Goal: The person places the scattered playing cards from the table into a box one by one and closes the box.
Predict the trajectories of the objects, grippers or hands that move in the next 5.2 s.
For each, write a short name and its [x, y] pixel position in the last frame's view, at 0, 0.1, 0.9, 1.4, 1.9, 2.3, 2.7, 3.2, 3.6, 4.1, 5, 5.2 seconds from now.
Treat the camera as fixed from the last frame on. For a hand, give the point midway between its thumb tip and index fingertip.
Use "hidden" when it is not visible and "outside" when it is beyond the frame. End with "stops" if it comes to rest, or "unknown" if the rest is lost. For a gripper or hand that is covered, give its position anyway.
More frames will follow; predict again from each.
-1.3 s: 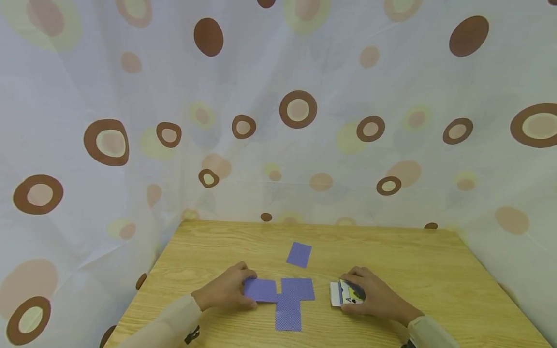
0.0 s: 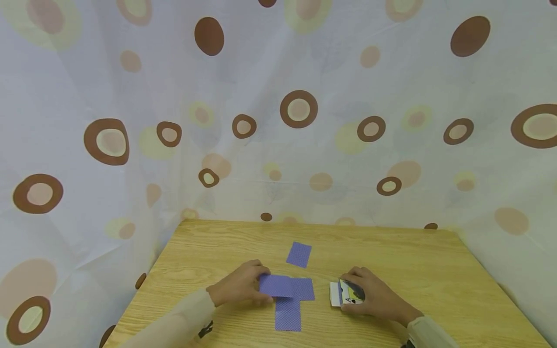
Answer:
blue-backed playing card: [276, 286] [278, 286] [286, 285] [292, 284] [297, 283] [301, 284] [306, 285] [310, 285] [315, 286] [319, 288] [325, 289] [325, 289]
left hand: [279, 283] [280, 283] [289, 281] [294, 281] [299, 280] [303, 280] [307, 281] [312, 281] [316, 282] [320, 285] [325, 284] [326, 284]

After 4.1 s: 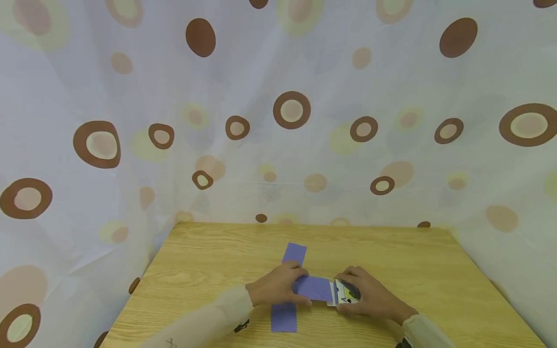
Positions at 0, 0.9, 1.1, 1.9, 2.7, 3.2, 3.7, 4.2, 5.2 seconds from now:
blue-backed playing card: [314, 288] [320, 289] [320, 289] [323, 290] [330, 291] [330, 293] [333, 293] [335, 293] hidden
left hand: [315, 285] [320, 284] [321, 284] [327, 286] [337, 288] [328, 289] [336, 292] [339, 293] [323, 285]

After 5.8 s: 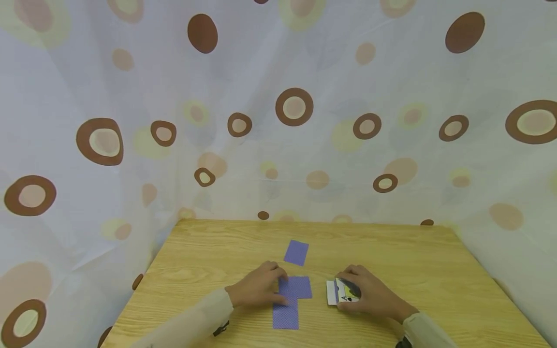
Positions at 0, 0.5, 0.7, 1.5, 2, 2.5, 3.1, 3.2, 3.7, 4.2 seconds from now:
blue-backed playing card: [285, 313] [285, 313] [284, 311] [280, 301] [279, 301] [277, 301] [277, 298] stops
left hand: [295, 287] [293, 293] [293, 293] [289, 286] [286, 293] [283, 293] stops

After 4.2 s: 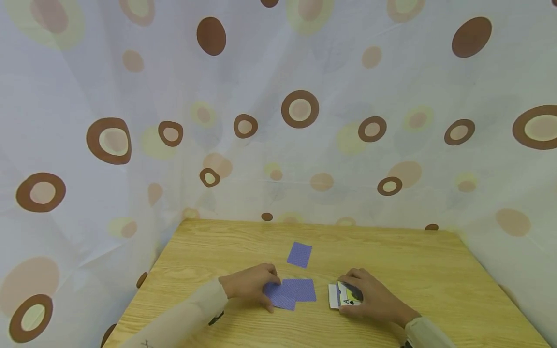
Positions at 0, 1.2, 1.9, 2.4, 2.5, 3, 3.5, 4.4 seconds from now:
blue-backed playing card: [281, 297] [289, 290] [293, 286] [297, 285] [298, 285] [304, 287] [309, 288] [315, 285]
left hand: [284, 292] [292, 287] [296, 283] [299, 282] [300, 282] [307, 283] [312, 283] [318, 282]

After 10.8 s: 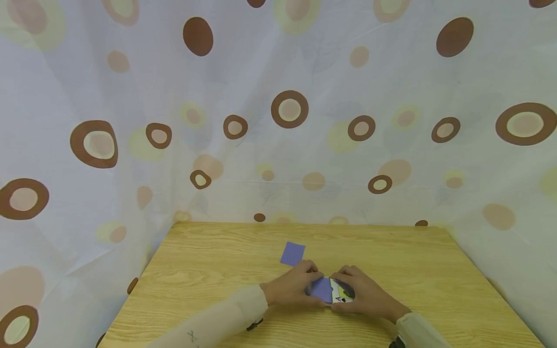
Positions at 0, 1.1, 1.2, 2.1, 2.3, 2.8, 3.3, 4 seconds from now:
left hand: [329, 285] [329, 287] [331, 287] [337, 291] [337, 291] [318, 272] [303, 268] [294, 286]

